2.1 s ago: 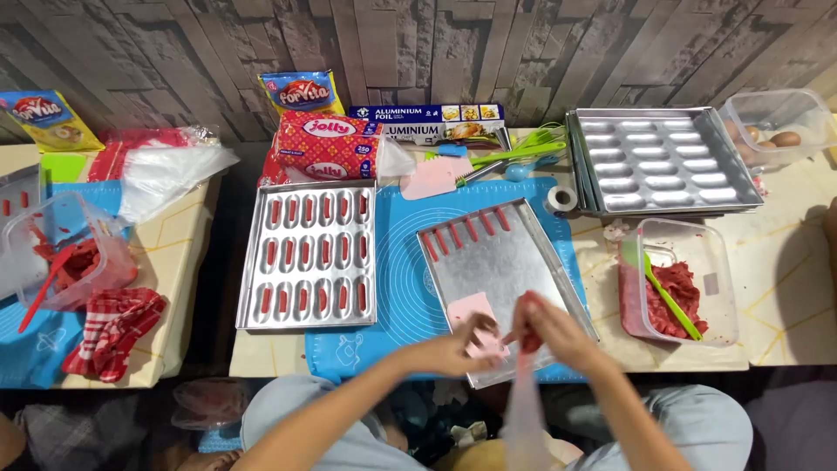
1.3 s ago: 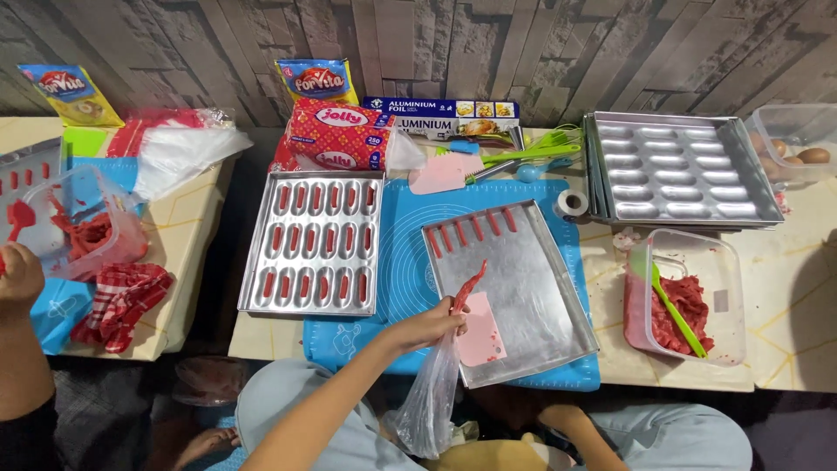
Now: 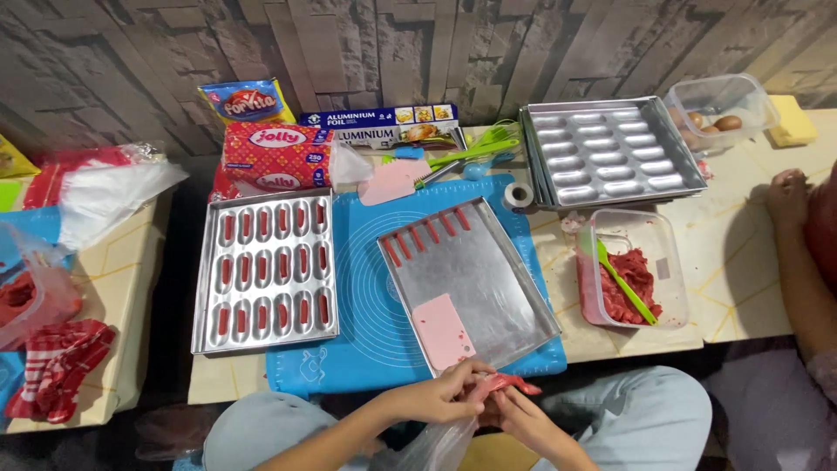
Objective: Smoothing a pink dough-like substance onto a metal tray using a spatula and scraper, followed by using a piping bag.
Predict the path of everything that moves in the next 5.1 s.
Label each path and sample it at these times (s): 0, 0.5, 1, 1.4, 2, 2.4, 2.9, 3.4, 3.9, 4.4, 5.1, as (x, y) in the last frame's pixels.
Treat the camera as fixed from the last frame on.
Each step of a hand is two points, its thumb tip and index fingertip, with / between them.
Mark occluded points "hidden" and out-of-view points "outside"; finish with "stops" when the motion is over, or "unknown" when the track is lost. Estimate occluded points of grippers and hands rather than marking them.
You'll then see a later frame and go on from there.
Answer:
clear piping bag with red dough: (458, 421) (493, 381) (578, 319) stops
flat metal baking tray: (466, 288) (466, 288) (466, 289) (463, 295) (461, 307) (444, 296) (452, 291) stops
green silicone spatula: (623, 281) (623, 281) (597, 254) (615, 271) (575, 278) (473, 270) (450, 244) (456, 238) (464, 239) (469, 239) (474, 238)
left hand: (483, 405)/(496, 373) (470, 395)/(492, 349) (406, 326)/(412, 315) (404, 321)/(401, 313) (402, 316)/(391, 298) (380, 324)/(374, 289) (393, 333)/(397, 315) stops
right hand: (498, 394)/(472, 387) (502, 338)/(496, 320) (584, 268)/(581, 244) (626, 290)/(632, 282) (586, 314)/(583, 307) (493, 294)/(490, 287) (472, 277)/(462, 262) (474, 274)/(466, 257) (476, 273)/(471, 255) (480, 272)/(474, 257) (483, 273)/(479, 251)

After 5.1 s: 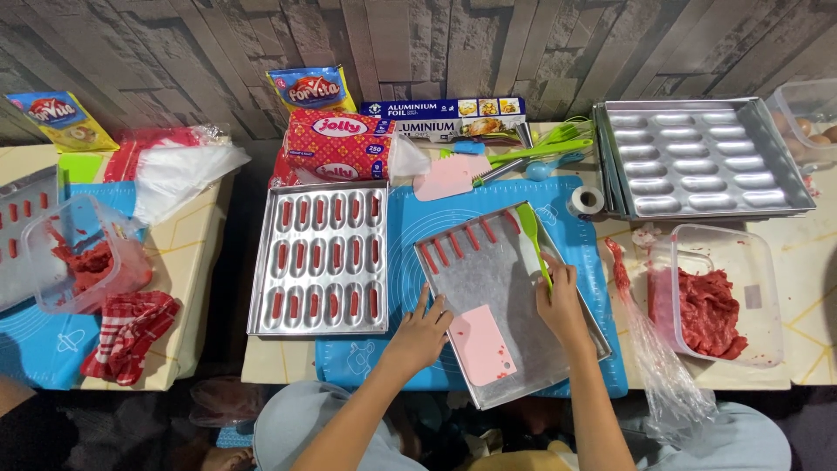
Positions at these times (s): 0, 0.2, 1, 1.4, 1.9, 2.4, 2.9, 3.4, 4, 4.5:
green silicone spatula: (536, 243) (531, 250) (525, 246) (525, 248) (542, 248) (528, 245) (494, 256) (494, 253) stops
right hand: (544, 282)/(542, 259) (539, 287)/(537, 271) (534, 281)/(532, 260) (538, 284)/(533, 268) (556, 284)/(551, 272) (547, 289)/(538, 266) (519, 299)/(503, 273) (517, 292)/(504, 273) (521, 291)/(508, 273) (525, 287)/(512, 272)

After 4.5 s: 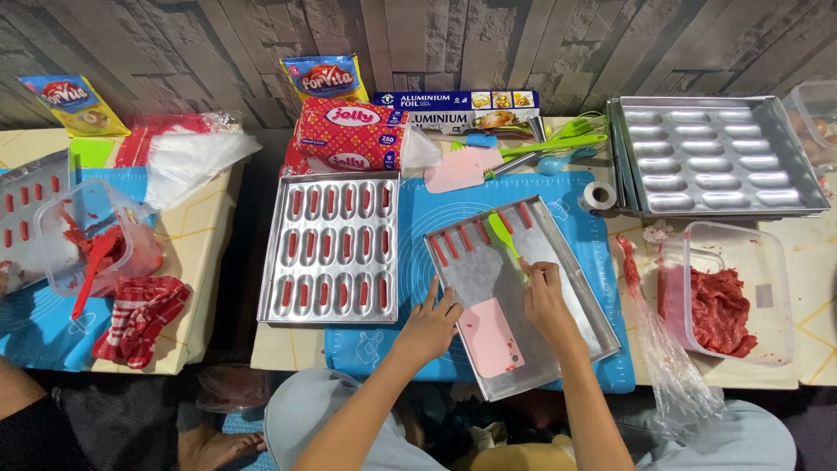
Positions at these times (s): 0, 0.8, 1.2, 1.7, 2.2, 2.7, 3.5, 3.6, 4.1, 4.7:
green silicone spatula: (510, 245) (512, 243) (518, 246) (525, 250) (512, 248) (510, 243) (515, 241) (515, 241) (489, 257) (487, 248)
right hand: (535, 281)/(522, 266) (534, 283)/(523, 261) (534, 282)/(525, 264) (539, 285)/(534, 270) (541, 288)/(527, 267) (532, 286)/(525, 260) (538, 282)/(528, 257) (540, 284)/(528, 257) (513, 297)/(499, 274) (507, 300)/(496, 265)

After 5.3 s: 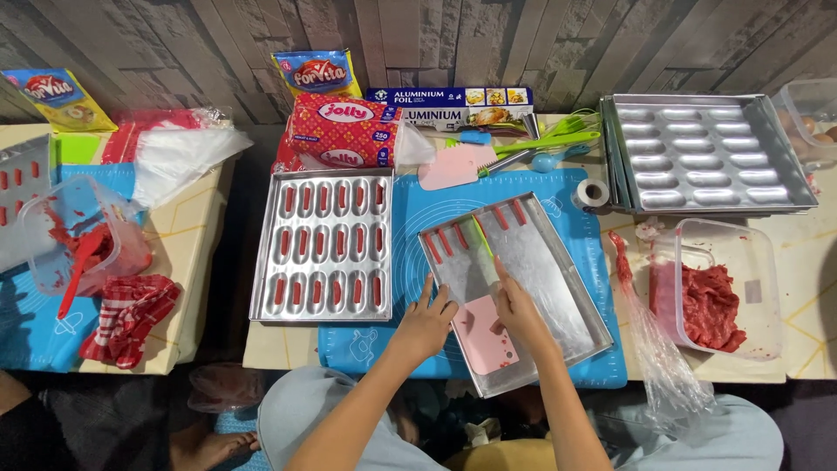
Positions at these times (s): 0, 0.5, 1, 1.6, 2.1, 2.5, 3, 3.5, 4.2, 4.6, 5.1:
green silicone spatula: (485, 243) (492, 244) (498, 252) (509, 238) (488, 247) (496, 243) (487, 245) (500, 237) (496, 240) (498, 239) (500, 255)
right hand: (503, 294)/(494, 260) (511, 287)/(500, 254) (518, 302)/(509, 268) (527, 288)/(515, 259) (505, 314)/(490, 270) (521, 328)/(516, 300) (498, 296)/(490, 284) (515, 289)/(502, 265) (513, 291)/(501, 271) (515, 291)/(500, 274) (524, 310)/(508, 304)

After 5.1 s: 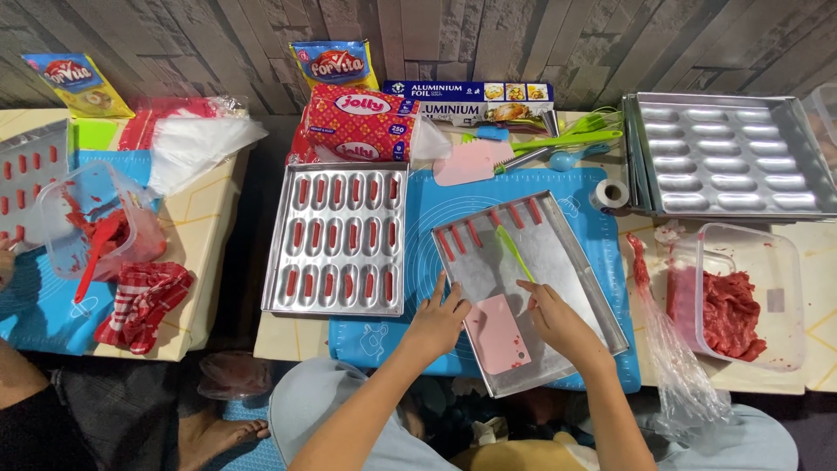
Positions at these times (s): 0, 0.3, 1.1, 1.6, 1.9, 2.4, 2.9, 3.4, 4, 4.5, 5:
green silicone spatula: (515, 254) (504, 253) (489, 250) (491, 245) (486, 248) (487, 246) (487, 246) (491, 252) (464, 258) stops
right hand: (539, 310)/(523, 304) (527, 310)/(510, 301) (510, 294)/(502, 287) (501, 300)/(496, 297) (496, 301)/(489, 293) (502, 293)/(494, 288) (512, 299)/(496, 287) (520, 310)/(504, 284) (491, 315)/(475, 289) (478, 313)/(464, 272) (479, 304)/(459, 275)

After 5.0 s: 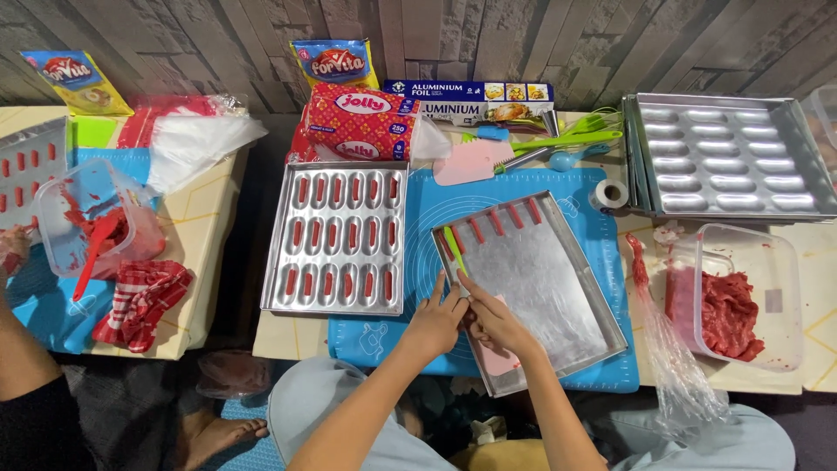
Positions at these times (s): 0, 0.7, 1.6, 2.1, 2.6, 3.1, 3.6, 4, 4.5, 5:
flat metal baking tray: (527, 288) (528, 287) (531, 265) (557, 261) stops
green silicone spatula: (458, 256) (488, 269) (537, 312) (515, 251) (511, 281) (500, 291) (488, 287) (489, 282) (505, 285) (545, 290)
left hand: (451, 322)/(463, 305) (466, 308)/(461, 290) (427, 280)/(430, 265) (466, 305)/(461, 300) (469, 306)/(467, 293) (464, 306)/(461, 303) (454, 304)/(456, 307) (454, 304)/(456, 307) (455, 305)/(455, 310) (460, 308)/(456, 311)
right hand: (478, 304)/(458, 275) (505, 297)/(484, 286) (551, 339)/(536, 321) (512, 249)/(512, 254) (515, 280)/(516, 283) (496, 296)/(497, 294) (490, 296)/(486, 289) (491, 291)/(486, 283) (509, 292)/(504, 287) (555, 292)/(552, 291)

